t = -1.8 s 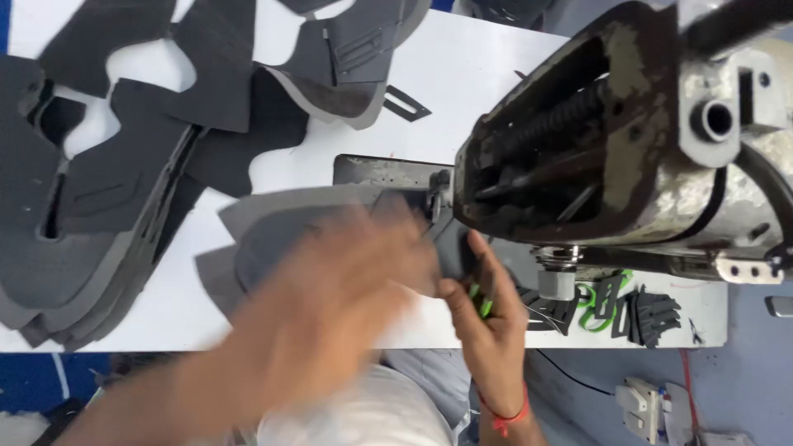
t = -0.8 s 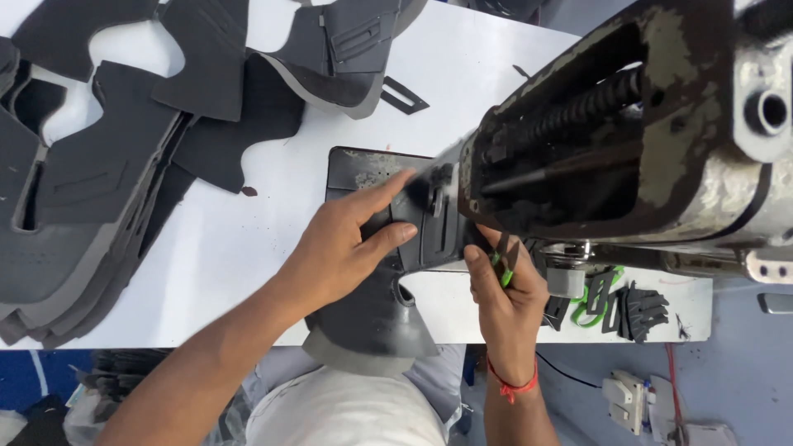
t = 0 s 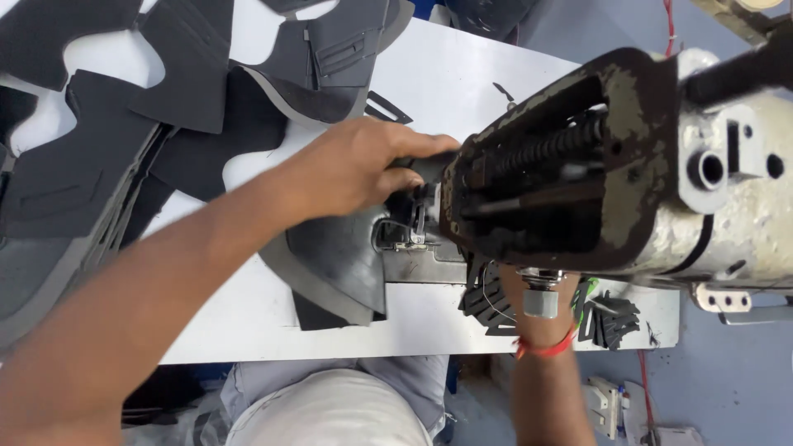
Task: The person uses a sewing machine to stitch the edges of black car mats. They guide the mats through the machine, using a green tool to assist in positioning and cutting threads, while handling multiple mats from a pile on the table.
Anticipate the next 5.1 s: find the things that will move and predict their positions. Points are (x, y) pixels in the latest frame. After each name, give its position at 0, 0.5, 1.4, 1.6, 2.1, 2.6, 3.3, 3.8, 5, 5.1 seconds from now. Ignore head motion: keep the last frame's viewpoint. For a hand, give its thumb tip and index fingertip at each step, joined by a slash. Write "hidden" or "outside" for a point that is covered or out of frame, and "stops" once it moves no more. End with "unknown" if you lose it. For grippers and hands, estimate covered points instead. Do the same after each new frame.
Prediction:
green thread snips: hidden hidden (489, 301) (456, 315) (483, 286) (500, 252) (504, 254) (506, 256) (490, 326) (490, 326)
black U-shaped mat with grey edge: (365, 223) (387, 193) (380, 261) (383, 269) (369, 237) (401, 207) (417, 144) (399, 185) stops
black U-shaped mat with grey edge: (43, 211) (43, 211) (43, 211) (43, 211) (43, 211) (43, 211) (43, 211) (43, 211) (12, 224) (8, 222)
left hand: (416, 177)/(451, 131) (425, 277)/(409, 232) (403, 246)/(399, 221) (396, 235)/(400, 216) (387, 265)/(378, 191) (397, 214)/(397, 150) (323, 244)/(286, 193) (367, 338)/(369, 319) outside outside
right hand: (508, 228)/(512, 212) (500, 266)/(511, 248) (456, 292)/(463, 266) (425, 309)/(431, 281) (448, 273)/(460, 244) (467, 227)/(462, 239) (470, 182)/(461, 170) (488, 248)/(475, 263) (455, 329)/(466, 305) (453, 330)/(464, 308)

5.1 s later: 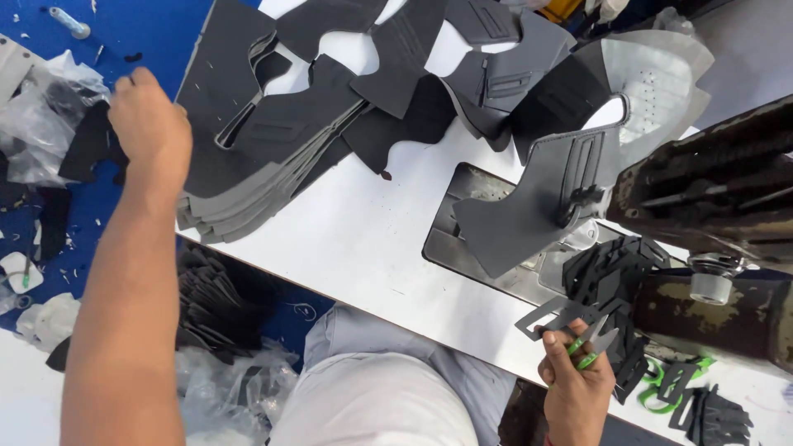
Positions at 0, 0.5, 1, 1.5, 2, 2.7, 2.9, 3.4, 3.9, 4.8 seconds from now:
green thread snips: (592, 344) (599, 355) outside (600, 409) (581, 388) (599, 388) (577, 390) (569, 368) (560, 328) (580, 273)
black U-shaped mat with grey edge: (245, 134) (247, 126) (508, 361) (530, 349) (525, 352) (522, 350) (522, 350) (526, 331) (499, 296) (511, 259)
small black slotted strip: (545, 320) (559, 331) (768, 430) (567, 360) (570, 339) (581, 328) (565, 329) (559, 312) (546, 257) (568, 209)
left hand: (185, 106)/(150, 89) (219, 101)/(189, 87) (462, 359)/(446, 328) (533, 324)/(543, 294) (549, 339)/(556, 316) (545, 329)/(542, 306) (548, 329)/(546, 301) (550, 302)/(535, 283) (545, 248)/(529, 247) (559, 236)/(550, 186)
right hand: (552, 336)/(567, 321) (563, 346)/(571, 337) (728, 435)/(737, 444) (555, 389)/(570, 379) (545, 367)/(558, 357) (567, 370)/(566, 356) (547, 372)/(548, 355) (531, 356)/(543, 330) (518, 312)/(533, 284) (540, 263)/(546, 250)

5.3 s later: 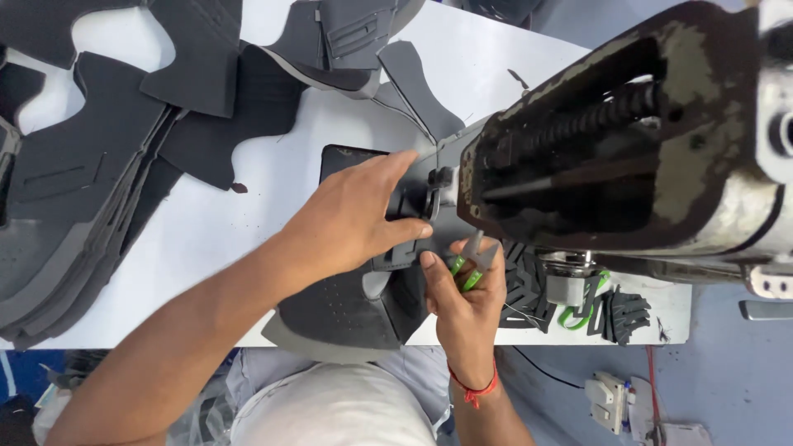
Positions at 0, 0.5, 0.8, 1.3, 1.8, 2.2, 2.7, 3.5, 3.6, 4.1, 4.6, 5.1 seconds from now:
green thread snips: (471, 263) (466, 244) (609, 364) (412, 418) hidden hidden hidden (464, 311) (491, 279) (478, 283) (488, 249) hidden
black U-shaped mat with grey edge: (415, 97) (415, 97) (415, 97) (415, 97) (272, 63) (234, 129) (236, 144) (317, 88) stops
black U-shaped mat with grey edge: (384, 254) (379, 224) (410, 207) (419, 202) (426, 202) (402, 211) (394, 217) (426, 235) (415, 234) (422, 225) (419, 187) (395, 196)
small black slotted strip: (409, 217) (408, 190) (393, 191) (400, 171) (392, 137) stops
left hand: (423, 232)/(407, 156) (407, 200)/(413, 151) (406, 227)/(373, 158) (375, 197)/(381, 181) (348, 145)/(326, 99) (301, 222)/(292, 209) (296, 236)/(293, 226) (403, 237)/(397, 165) (418, 263)/(400, 197) (422, 264)/(413, 192) (433, 233)/(409, 139) (391, 217)/(385, 226)
right hand: (429, 257)/(457, 252) (434, 224)/(452, 224) (583, 322)/(588, 324) (383, 411)/(386, 404) (405, 336)/(390, 331) (334, 253)/(329, 254) (313, 250)/(312, 265) (438, 287)/(465, 241) (465, 271)/(484, 230) (443, 277)/(463, 237) (461, 231)/(460, 228) (512, 255)/(517, 243)

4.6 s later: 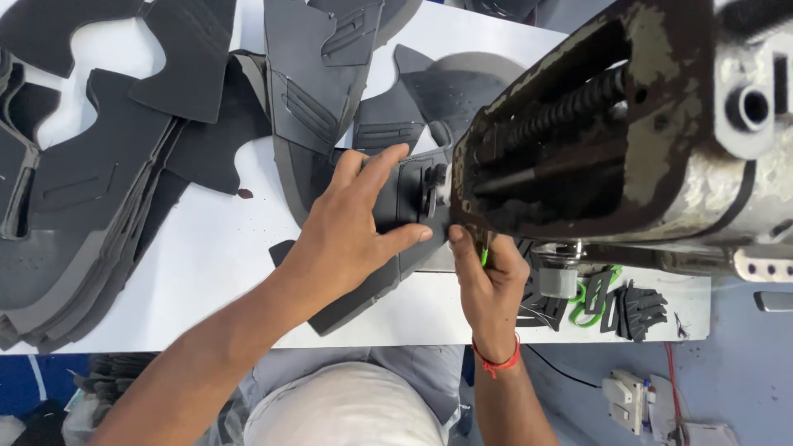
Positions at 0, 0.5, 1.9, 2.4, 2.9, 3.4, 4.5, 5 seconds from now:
green thread snips: (484, 251) hidden (505, 261) (509, 250) (518, 255) (531, 261) (489, 286) (500, 261)
black U-shaped mat with grey edge: (415, 192) (392, 202) (393, 267) (386, 228) (408, 202) (403, 201) (393, 215) (398, 196)
left hand: (426, 237)/(399, 145) (384, 223)/(380, 231) (409, 235)/(406, 167) (413, 184)/(427, 127) (414, 181)/(445, 142) (424, 252)/(423, 216) (403, 264)/(394, 188) (412, 220)/(410, 149)
right hand: (456, 234)/(456, 231) (507, 256)/(511, 244) (472, 245)/(470, 243) (485, 242)/(476, 228) (521, 226)/(527, 200) (498, 242)/(507, 225) (457, 282)/(470, 249) (471, 242)/(474, 245)

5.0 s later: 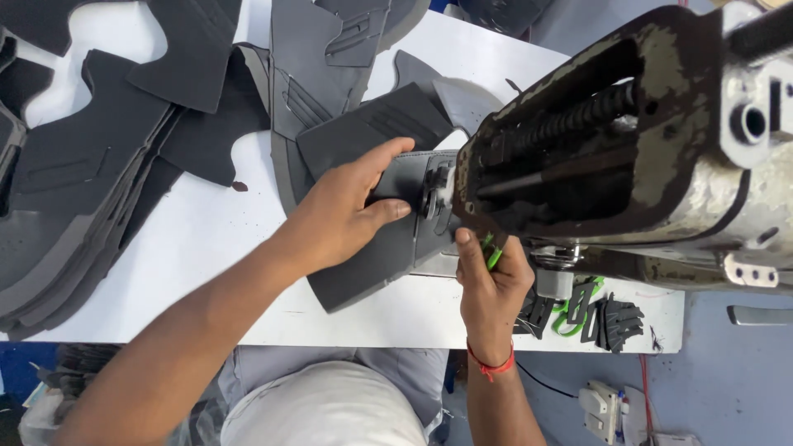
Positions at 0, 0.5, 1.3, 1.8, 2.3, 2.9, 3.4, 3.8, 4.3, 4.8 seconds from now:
green thread snips: (492, 254) (467, 273) (543, 259) (553, 263) (537, 293) (508, 351) (448, 336) (467, 326) (551, 332) (521, 337)
black U-shaped mat with grey edge: (396, 186) (427, 145) (415, 156) stops
black U-shaped mat with grey edge: (50, 188) (50, 188) (50, 188) (50, 188) (50, 188) (50, 188) (50, 188) (47, 199) (91, 346) (444, 355)
small black slotted strip: hidden hidden hidden hidden hidden (482, 286) (407, 331) (430, 311) (522, 317) (487, 316)
left hand: (410, 208)/(412, 139) (422, 173)/(433, 104) outside (358, 407)/(352, 386) (396, 387)/(400, 362) (484, 313)/(483, 289) (327, 292)/(334, 289) (5, 197)/outside (29, 389)/outside (439, 366)/(467, 306)
right hand: (464, 234)/(467, 238) (450, 262)/(441, 257) (530, 258)/(545, 260) (532, 265)/(544, 250) (532, 238)/(541, 242) (495, 315)/(509, 311) (419, 337)/(426, 322) (438, 329)/(443, 315) (519, 323)/(523, 321) unknown

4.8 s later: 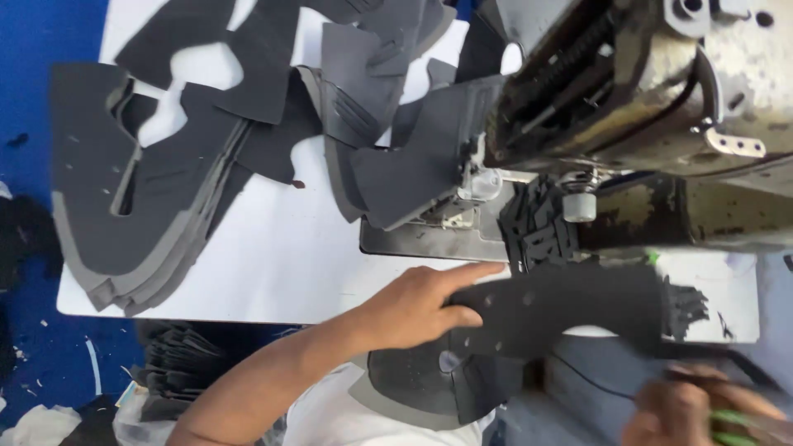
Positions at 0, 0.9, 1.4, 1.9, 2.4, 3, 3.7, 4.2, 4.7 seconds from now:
green thread snips: (562, 327) (502, 333) (531, 320) (504, 329) (501, 318) (501, 276) (504, 238) (510, 218) (496, 273)
black U-shaped mat with grey edge: (483, 334) (447, 323) (447, 321) (447, 322) (443, 305) (426, 269) (428, 244) (426, 215) (449, 198)
small black slotted strip: (526, 306) (456, 298) (457, 293) (456, 294) (451, 285) (440, 242) (448, 198) (449, 175) (436, 156)
left hand: (476, 332)/(502, 279) (449, 299)/(448, 276) (450, 294)/(453, 275) (453, 296)/(454, 272) (458, 264)/(445, 244) (452, 210)/(444, 206) (458, 200)/(445, 154) (463, 186)/(454, 127) (448, 193)/(437, 148)

